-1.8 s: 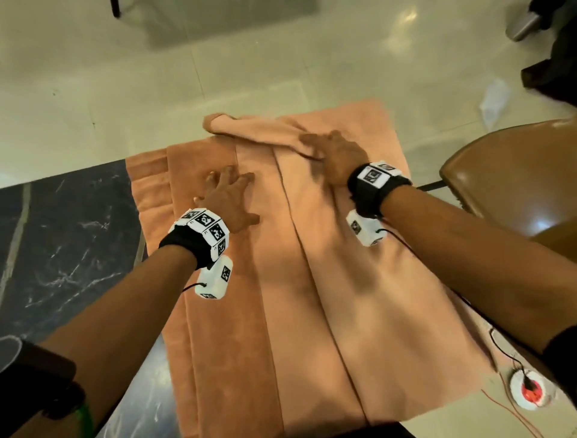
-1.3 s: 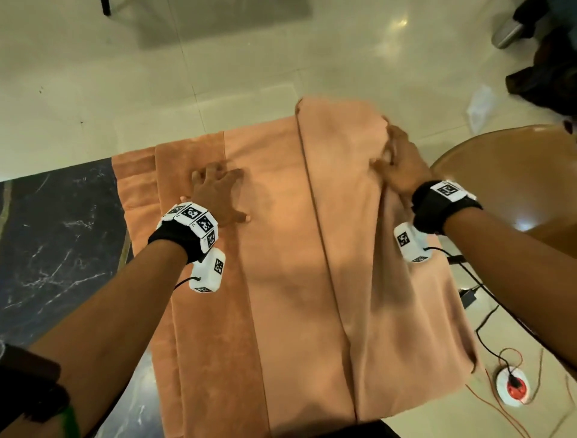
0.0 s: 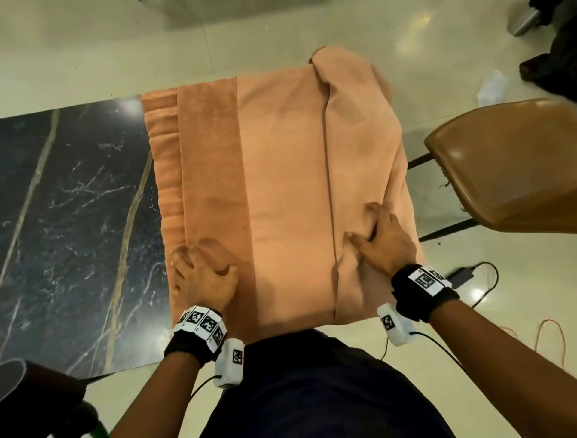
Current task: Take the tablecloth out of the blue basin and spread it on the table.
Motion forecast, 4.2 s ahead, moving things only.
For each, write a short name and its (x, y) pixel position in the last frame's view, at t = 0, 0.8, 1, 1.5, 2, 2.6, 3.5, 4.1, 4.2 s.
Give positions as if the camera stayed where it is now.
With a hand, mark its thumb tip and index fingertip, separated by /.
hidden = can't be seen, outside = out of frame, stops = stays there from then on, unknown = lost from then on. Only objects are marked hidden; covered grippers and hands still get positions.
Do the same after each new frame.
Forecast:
orange tablecloth: (284, 199) (260, 218) (231, 223) (200, 234) (221, 219) (256, 189) (241, 196) (226, 213) (221, 217)
left hand: (235, 269)/(192, 247) (143, 294)/(136, 274) (90, 319)/(83, 297) (73, 312)/(32, 293) (200, 206)/(199, 179) (249, 103)/(236, 89) (282, 191)/(280, 158) (293, 289)/(306, 250) (285, 284)/(297, 248)
right hand: (351, 233)/(368, 207) (332, 260)/(317, 239) (344, 257)/(331, 241) (349, 279)/(341, 254) (336, 161)/(330, 138) (338, 72)/(340, 71) (365, 160)/(376, 144) (439, 243)/(440, 237) (439, 236)/(449, 227)

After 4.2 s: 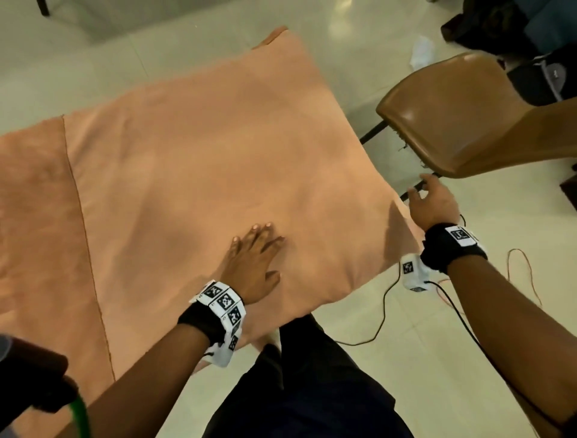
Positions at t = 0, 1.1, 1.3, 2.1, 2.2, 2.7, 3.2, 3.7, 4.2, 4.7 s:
orange tablecloth: (198, 221) (156, 228) (145, 241) (150, 266) (160, 264) (174, 256) (198, 241) (214, 229) (205, 216) (201, 207)
left hand: (280, 271)/(283, 234) (90, 417)/(44, 427) outside/(57, 431) (144, 389)/(147, 374) (151, 384)/(153, 355) (215, 351)/(199, 306) (241, 338)/(205, 275) (240, 310)/(201, 270) (258, 227)/(238, 203) (249, 182)/(236, 149)
right hand: (411, 191)/(417, 181) (106, 382)/(102, 380) (90, 389)/(92, 383) (192, 334)/(183, 341) (240, 276)/(230, 281) (236, 332)/(231, 272) (355, 243)/(339, 216) (374, 216)/(378, 177) (303, 184)/(286, 136) (285, 88)/(278, 74)

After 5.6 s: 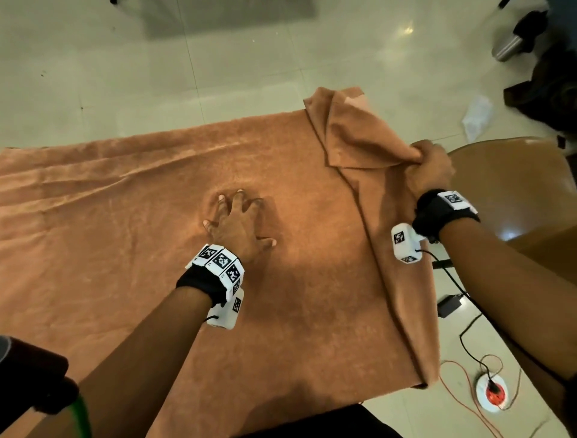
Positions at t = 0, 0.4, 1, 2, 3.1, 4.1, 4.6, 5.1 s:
orange tablecloth: (216, 266) (217, 275) (218, 286) (126, 296) (61, 312) (130, 296) (170, 292) (130, 270)
left hand: (276, 240)/(261, 199) (256, 244)/(240, 211) (134, 406)/(94, 394) (23, 392)/(26, 360) outside outside outside outside
right hand: (417, 165)/(411, 149) (333, 211)/(350, 173) (218, 253)/(208, 210) (45, 180)/(49, 167) outside outside (56, 247)/(51, 213) outside

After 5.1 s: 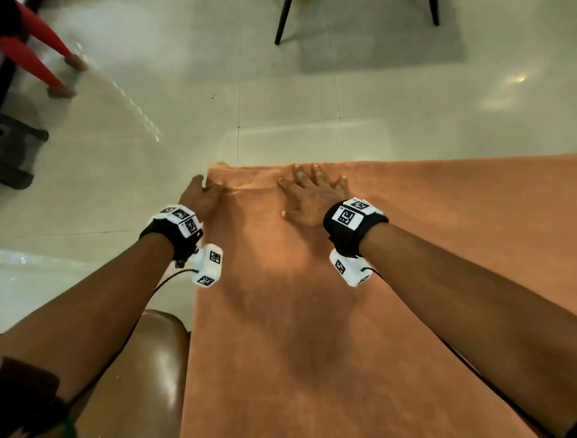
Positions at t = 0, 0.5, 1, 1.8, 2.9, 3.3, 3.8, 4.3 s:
orange tablecloth: (379, 298) (359, 291) (354, 284) (347, 275) (385, 318) (401, 349) (400, 387) (433, 424)
left hand: (220, 183)/(205, 184) (210, 162)/(210, 169) (211, 165)/(194, 174) (210, 163)/(210, 178) outside outside outside outside
right hand: (283, 212)/(280, 176) (269, 202)/(272, 169) (273, 191)/(281, 160) (295, 160)/(296, 163) (265, 313)/(261, 274) (260, 402)/(254, 352) (254, 424)/(247, 375) (248, 437)/(254, 382)

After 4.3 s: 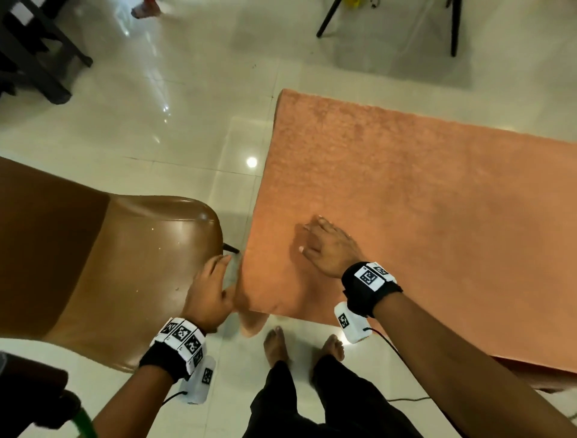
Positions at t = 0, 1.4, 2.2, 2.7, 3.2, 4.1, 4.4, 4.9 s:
orange tablecloth: (428, 230) (522, 222) (509, 210) (502, 200) (517, 200) (517, 203) (532, 223) (548, 249)
left hand: (230, 292)/(229, 257) (576, 263)/(561, 244) (557, 154)/(543, 145) (567, 165)/(562, 144) (561, 173)/(561, 142) outside outside outside
right hand: (300, 246)/(305, 222) outside outside (576, 126)/(573, 132) outside outside outside outside

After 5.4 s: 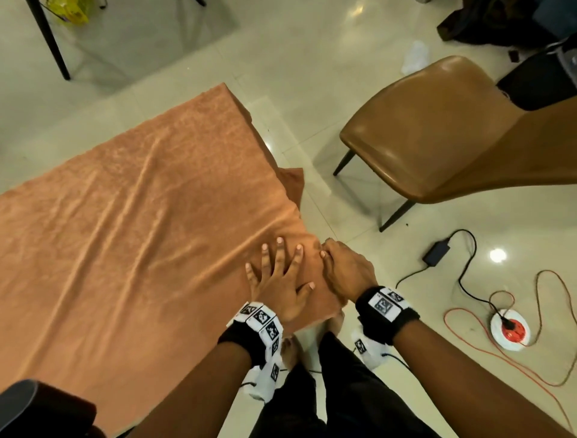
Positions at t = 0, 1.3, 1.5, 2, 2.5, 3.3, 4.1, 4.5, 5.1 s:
orange tablecloth: (149, 253) (144, 227) (147, 226) (145, 224) (154, 221) (154, 228) (106, 298) (110, 293) (102, 283)
left hand: (314, 281)/(299, 244) (215, 159)/(193, 131) (214, 160)/(193, 131) (206, 154)/(189, 125) (195, 133)/(182, 118) (168, 141)/(155, 127) (258, 355)/(245, 321) (149, 392)/(132, 369) (62, 283)/(56, 262)
right hand: (324, 250)/(326, 257) (214, 87)/(226, 83) (220, 82)/(223, 86) (212, 86)/(223, 93) (205, 76)/(214, 76) (200, 132)/(202, 108) (293, 312)/(292, 287) (175, 334)/(175, 310) (132, 258)/(133, 230)

